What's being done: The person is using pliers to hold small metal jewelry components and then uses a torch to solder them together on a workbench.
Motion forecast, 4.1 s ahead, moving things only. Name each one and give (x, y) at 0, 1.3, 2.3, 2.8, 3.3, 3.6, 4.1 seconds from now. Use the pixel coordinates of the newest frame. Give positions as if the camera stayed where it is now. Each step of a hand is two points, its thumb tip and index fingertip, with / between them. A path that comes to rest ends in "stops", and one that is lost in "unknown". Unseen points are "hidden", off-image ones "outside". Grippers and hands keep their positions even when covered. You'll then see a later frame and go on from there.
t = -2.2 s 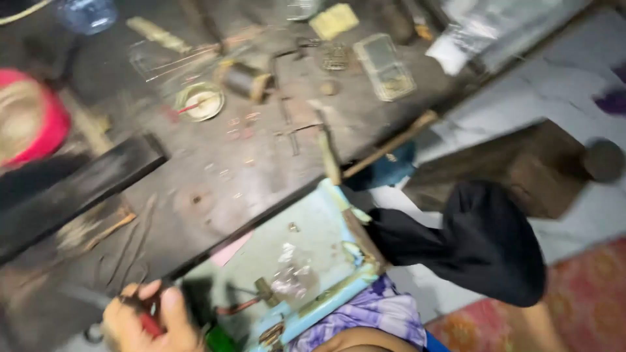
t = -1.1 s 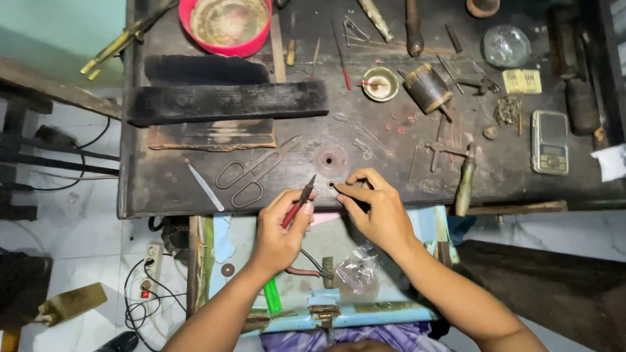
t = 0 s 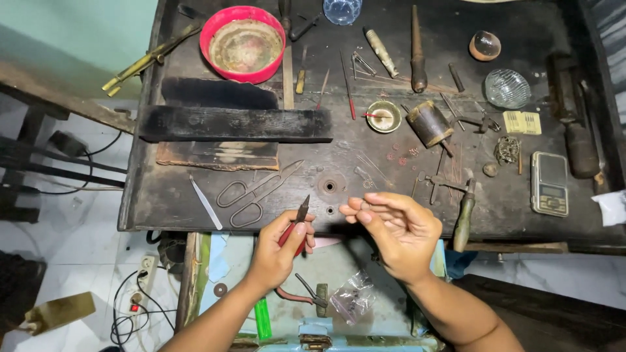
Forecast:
red-handled pliers: (297, 222) (299, 220) (298, 223) (297, 229) (314, 243) (321, 249) (340, 252)
small metal jewelry ring: (364, 206) (369, 217) (369, 209) (372, 210) (370, 215) (360, 217) (359, 225)
left hand: (303, 224)/(314, 222) (304, 226)/(314, 223) (304, 227)/(313, 223) (301, 230)/(310, 222) (317, 247)/(328, 239) (327, 253)/(339, 243) (346, 259)/(357, 249)
right hand: (361, 214)/(366, 195) (364, 223)/(376, 207) (364, 216)/(373, 198) (377, 214)/(376, 198) (371, 218)/(375, 204) (365, 221)/(369, 209) (364, 227)/(370, 206)

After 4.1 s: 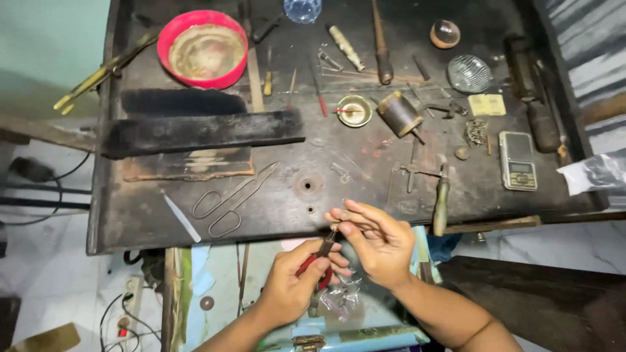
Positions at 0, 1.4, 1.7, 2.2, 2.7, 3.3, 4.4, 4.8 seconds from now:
red-handled pliers: (321, 254) (314, 255) (312, 256) (313, 263) (316, 264) (314, 262) (303, 260) (304, 257)
small metal jewelry ring: (336, 225) (335, 236) (335, 237) (334, 250) (336, 252) (336, 246) (314, 241) (315, 238)
left hand: (327, 260)/(338, 249) (321, 261)/(334, 263) (317, 260)/(329, 265) (319, 268)/(328, 272) (318, 269)/(329, 261) (319, 268)/(331, 270) (307, 262)/(317, 279) (308, 258)/(318, 275)
right hand: (342, 226)/(346, 205) (339, 241)/(343, 231) (339, 242)/(343, 232) (339, 253)/(346, 247) (339, 255)/(347, 248) (338, 251)/(345, 241) (314, 246)/(314, 242) (316, 243)/(316, 239)

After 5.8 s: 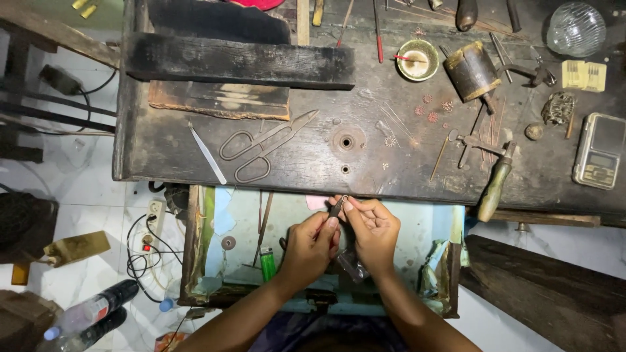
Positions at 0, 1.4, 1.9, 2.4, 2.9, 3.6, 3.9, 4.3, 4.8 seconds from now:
red-handled pliers: (334, 214) (343, 250) (345, 254) (347, 256) (346, 251) (345, 244) (345, 239) (342, 235) (344, 230)
small metal jewelry ring: (344, 198) (366, 240) (369, 242) (375, 241) (369, 237) (367, 232) (367, 223) (363, 217) (360, 212)
left hand: (336, 218)/(340, 241) (348, 258)/(353, 263) (353, 262)/(357, 266) (354, 265)/(365, 261) (352, 260)/(365, 254) (352, 253)/(363, 252) (350, 247)/(361, 246) (349, 241)/(359, 242) (349, 234)/(358, 247)
right hand: (345, 204)/(345, 202) (366, 250)/(373, 234) (368, 250)/(377, 244) (381, 248)/(381, 243) (377, 241)/(384, 226) (376, 233)/(378, 224) (373, 227)/(373, 217) (369, 220)/(369, 212) (366, 215)/(366, 206)

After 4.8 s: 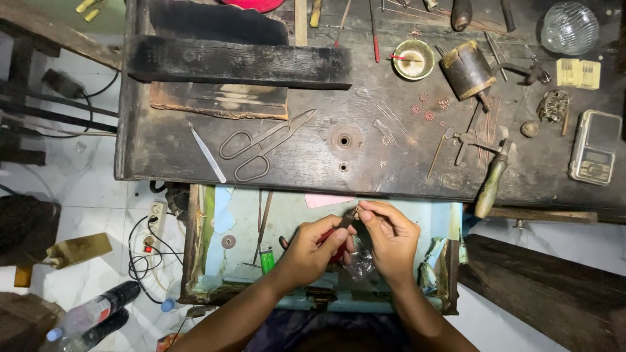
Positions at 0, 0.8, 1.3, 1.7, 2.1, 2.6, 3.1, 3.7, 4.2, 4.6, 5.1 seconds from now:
red-handled pliers: (341, 226) (335, 214) (335, 213) (337, 211) (337, 211) (338, 212) (340, 237) (336, 221) (334, 211) stops
small metal jewelry ring: (358, 208) (349, 197) (349, 196) (348, 196) (349, 195) (350, 194) (357, 223) (349, 205) (345, 196) stops
left hand: (346, 229)/(356, 242) (340, 217)/(346, 236) (340, 216)/(344, 238) (340, 215)/(343, 240) (340, 215)/(345, 239) (339, 218)/(343, 239) (352, 238)/(358, 248) (342, 226)/(345, 247) (338, 216)/(340, 243) stops
right hand: (364, 211)/(364, 203) (348, 206)/(354, 198) (349, 205)/(352, 204) (350, 205)/(351, 205) (350, 204)/(350, 206) (352, 205)/(354, 205) (357, 229)/(364, 217) (350, 215)/(355, 206) (347, 203)/(347, 200) stops

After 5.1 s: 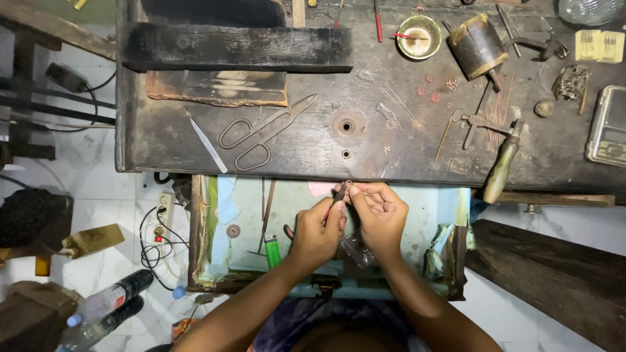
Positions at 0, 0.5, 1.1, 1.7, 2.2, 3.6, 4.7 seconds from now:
red-handled pliers: (338, 198) (340, 205) (340, 208) (333, 231) (330, 226) (374, 225) (374, 217)
small metal jewelry ring: (348, 183) (352, 191) (392, 202) (370, 215) (366, 212) (407, 193) (401, 198)
left hand: (339, 201)/(342, 227) (344, 210)/(346, 234) (359, 225)/(371, 206) (357, 223)/(359, 210) (354, 222)/(356, 209) (376, 230)/(391, 228) (372, 225)/(382, 232)
right hand: (353, 189)/(354, 186) (359, 196)/(361, 190) (396, 203)/(403, 199) (371, 220)/(375, 210) (369, 219)/(375, 206) (416, 184)/(410, 184) (405, 189)/(399, 192)

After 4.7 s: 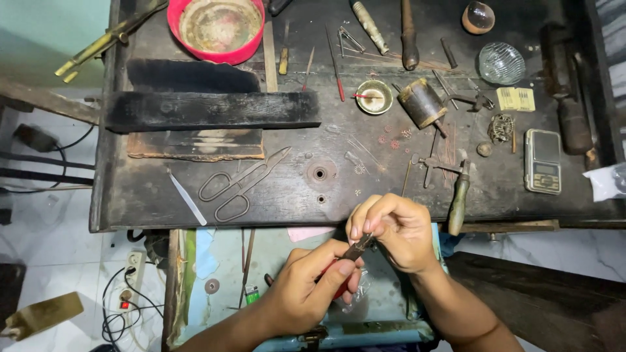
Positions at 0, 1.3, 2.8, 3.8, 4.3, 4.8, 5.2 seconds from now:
red-handled pliers: (350, 255) (352, 265) (345, 252) (334, 239) (339, 245) stops
small metal jewelry ring: (372, 235) (378, 247) (366, 232) (364, 220) (362, 232) stops
left hand: (349, 263)/(359, 269) (348, 275)/(341, 289) (346, 255)/(343, 278) (340, 249)/(349, 244) (342, 254)/(348, 249) (342, 255)/(350, 253) (344, 256)/(354, 248)
right hand: (374, 226)/(370, 230) (370, 230)/(375, 244) (369, 227)/(372, 225) (369, 221)/(372, 212) (360, 239)/(372, 227) (362, 238)/(363, 229) (359, 241)/(369, 231)

